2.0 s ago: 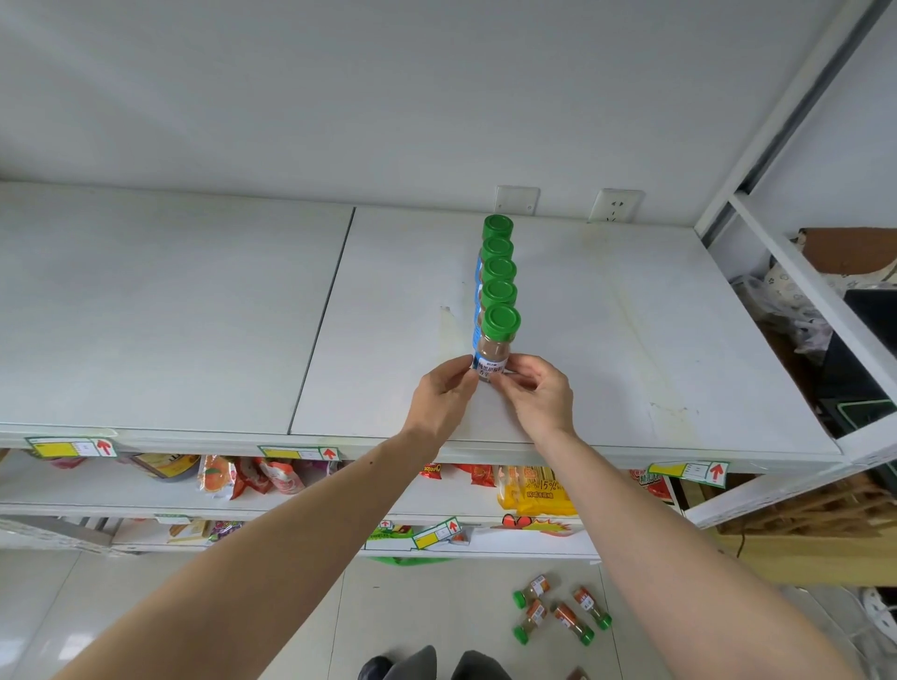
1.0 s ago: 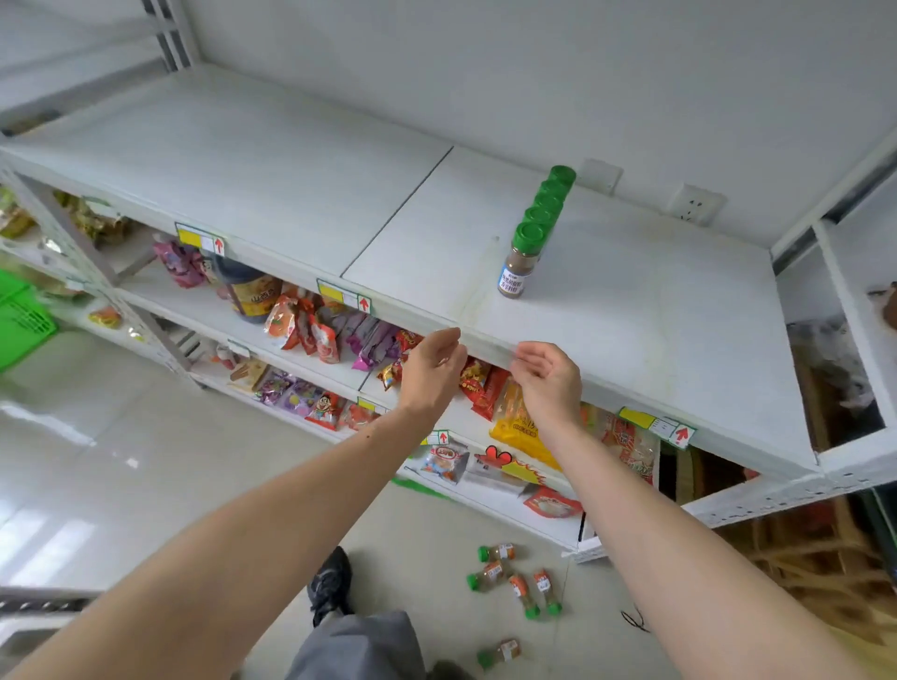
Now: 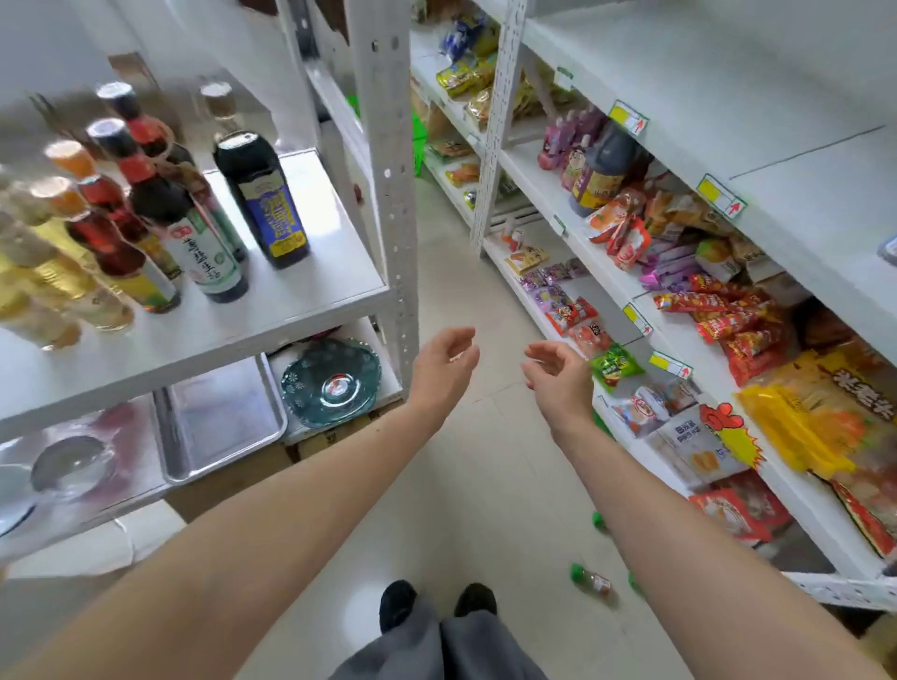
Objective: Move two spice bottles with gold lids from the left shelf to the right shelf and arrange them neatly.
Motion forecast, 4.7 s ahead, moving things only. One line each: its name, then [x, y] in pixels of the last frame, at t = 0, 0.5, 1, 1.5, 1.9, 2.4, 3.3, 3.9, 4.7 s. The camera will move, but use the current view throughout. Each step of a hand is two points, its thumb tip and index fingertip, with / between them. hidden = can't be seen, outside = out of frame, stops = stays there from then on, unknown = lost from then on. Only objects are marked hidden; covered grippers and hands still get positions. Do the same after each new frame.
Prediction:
gold-lidded bottle of yellow liquid: [20, 306] [20, 306] [20, 306] [20, 306] [11, 297] [6, 311] [195, 321] [503, 335] [839, 275]
gold-lidded bottle of yellow liquid: [59, 278] [59, 278] [59, 278] [59, 278] [52, 278] [51, 294] [257, 318] [575, 359] outside
left hand: [473, 352]/[475, 333] [248, 403]/[244, 380] outside outside outside outside [129, 266]/[138, 253] [519, 286]/[522, 278] outside
right hand: [526, 366]/[527, 350] [318, 388]/[307, 372] outside/[22, 298] outside outside outside/[2, 243] [213, 255]/[244, 252] [605, 299]/[618, 303] outside

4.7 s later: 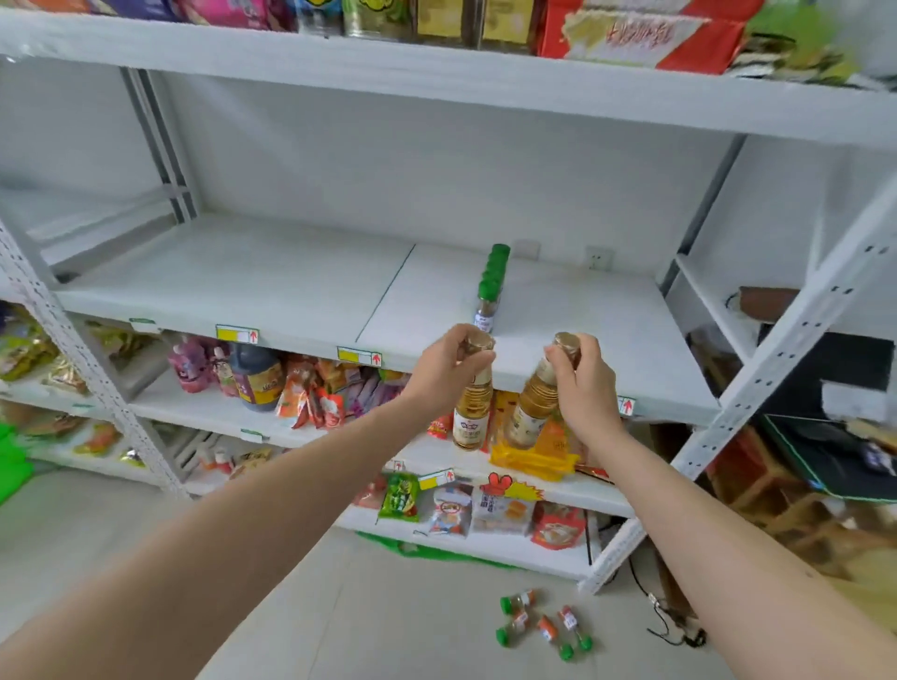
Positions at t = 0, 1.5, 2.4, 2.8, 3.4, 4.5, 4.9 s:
gold-lidded bottle of yellow liquid: [474, 395] [531, 260] [528, 254] stops
gold-lidded bottle of yellow liquid: [541, 394] [544, 279] [536, 277] [529, 274] stops
left hand: [488, 351]/[485, 339] [543, 237]/[538, 236] [539, 230]/[530, 231] [535, 229]/[524, 232] [533, 223]/[538, 225] stops
right hand: [553, 345]/[560, 343] [547, 246]/[555, 248] [538, 249]/[544, 249] [532, 246]/[538, 245] [524, 253]/[539, 253] [520, 269]/[533, 264] [521, 268]/[533, 262]

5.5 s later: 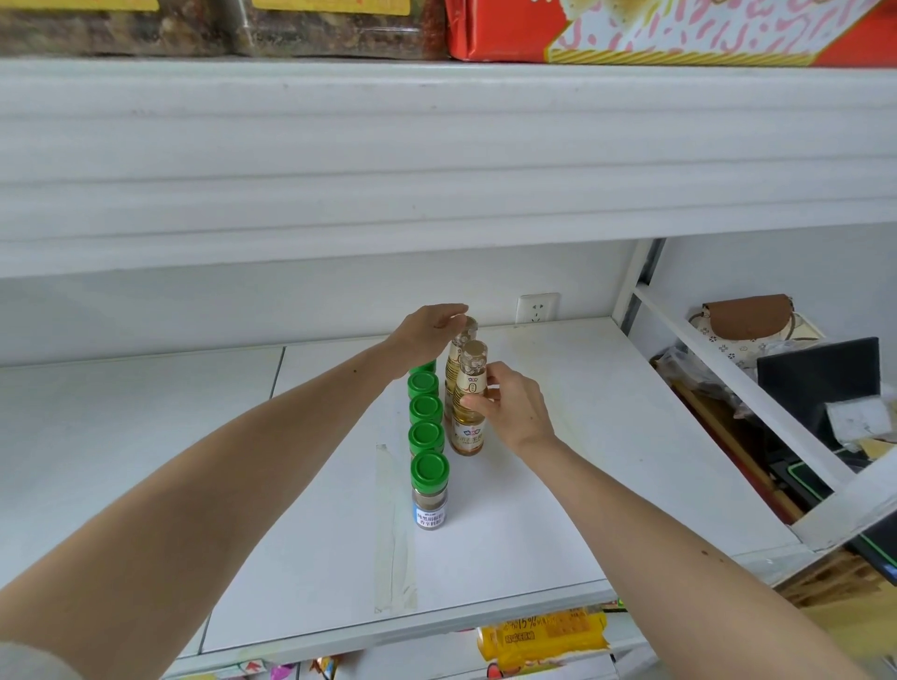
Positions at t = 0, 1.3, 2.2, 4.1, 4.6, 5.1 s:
gold-lidded bottle of yellow liquid: [457, 365] [461, 334] stops
gold-lidded bottle of yellow liquid: [469, 401] [461, 373] stops
left hand: [462, 318]/[466, 309] [400, 396]/[394, 372] unknown
right hand: [462, 399]/[477, 379] [511, 434]/[509, 426] outside unknown

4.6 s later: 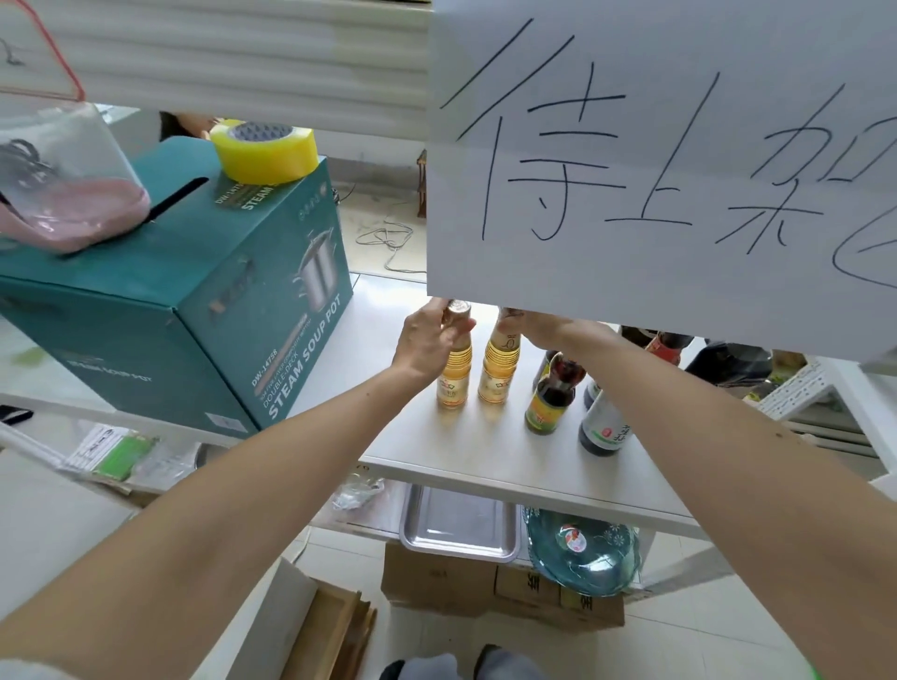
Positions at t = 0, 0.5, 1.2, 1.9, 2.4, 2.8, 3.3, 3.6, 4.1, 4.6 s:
gold-lidded bottle of yellow liquid: [455, 359] [440, 380] [439, 389] [761, 598] outside outside hidden hidden hidden hidden
gold-lidded bottle of yellow liquid: [499, 359] [485, 379] [493, 395] [865, 665] outside hidden hidden hidden hidden hidden
left hand: [467, 321]/[459, 317] [457, 348]/[448, 317] [455, 359]/[455, 350] [811, 558]/[804, 550] outside unknown
right hand: [496, 325]/[505, 324] [488, 341]/[497, 330] [490, 357]/[508, 351] [883, 600]/outside outside unknown

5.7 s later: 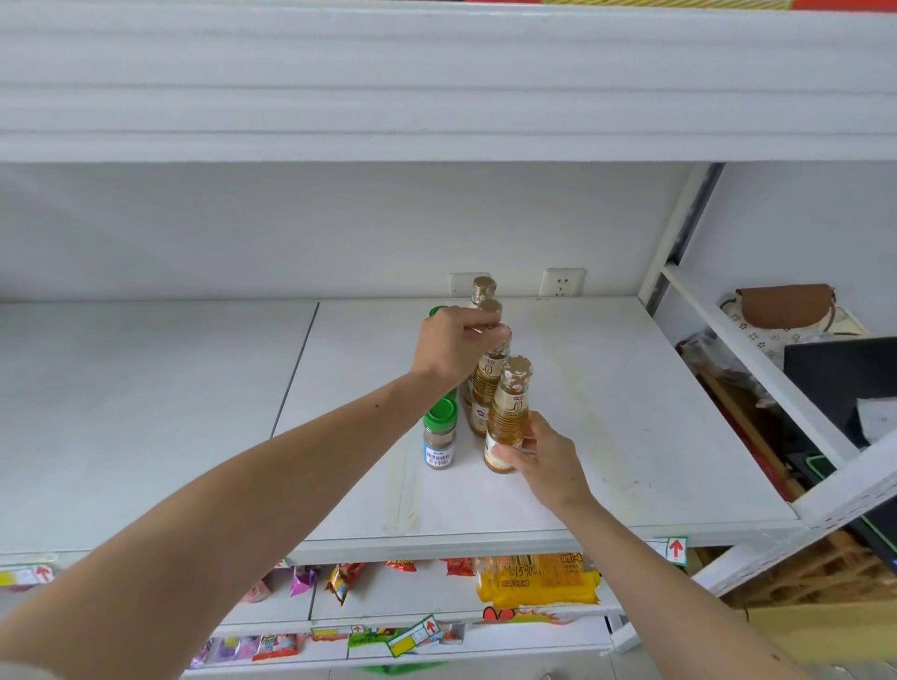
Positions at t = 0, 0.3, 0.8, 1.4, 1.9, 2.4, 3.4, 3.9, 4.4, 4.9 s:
gold-lidded bottle of yellow liquid: [486, 379] [485, 377] [484, 372] [483, 368] [486, 353] stops
gold-lidded bottle of yellow liquid: [507, 416] [499, 413] stops
left hand: [504, 331]/[501, 320] [501, 330]/[500, 319] [497, 327]/[499, 317] [495, 325]/[498, 317] [470, 322]/[470, 349] [483, 300]/[492, 304] [485, 298]/[487, 293] [483, 302]/[476, 293] [459, 310]/[456, 298] [396, 389]/[391, 376]
right hand: [494, 446]/[506, 421] [487, 448]/[498, 424] [478, 460]/[499, 434] [469, 457]/[499, 428] [469, 453]/[488, 409] [468, 454]/[486, 411] [467, 456]/[487, 421] [473, 460]/[492, 430] [494, 468]/[513, 435] [509, 488]/[518, 466]

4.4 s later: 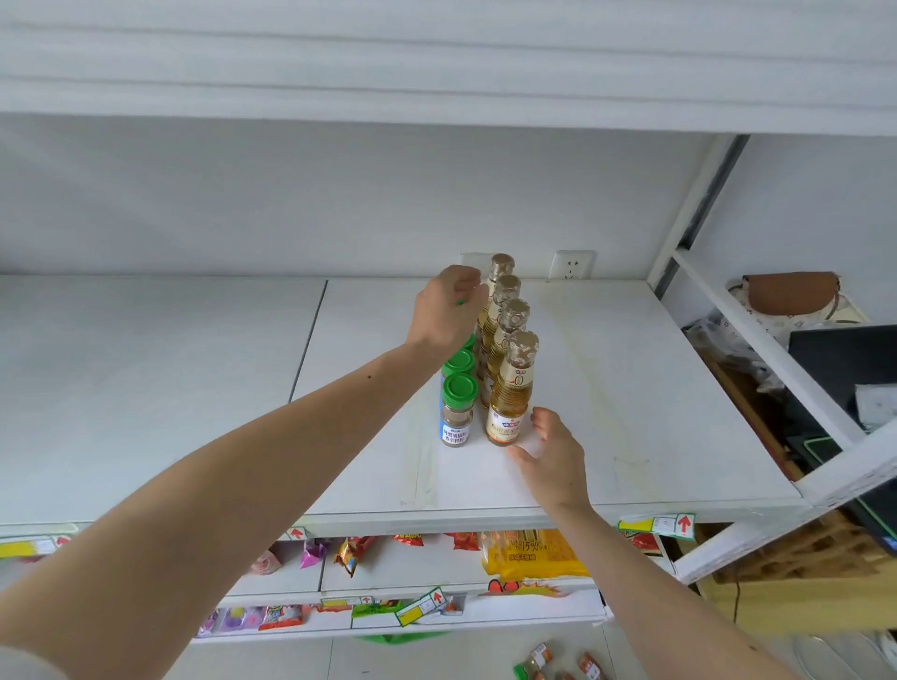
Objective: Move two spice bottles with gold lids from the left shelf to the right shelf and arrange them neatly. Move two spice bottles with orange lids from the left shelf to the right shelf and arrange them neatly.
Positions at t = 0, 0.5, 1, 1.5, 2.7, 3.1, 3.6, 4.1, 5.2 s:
left hand: [482, 289]/[477, 277] [420, 367]/[413, 354] outside/[330, 669] unknown
right hand: [509, 446]/[528, 414] [527, 466]/[535, 444] [453, 668]/[450, 640] outside unknown

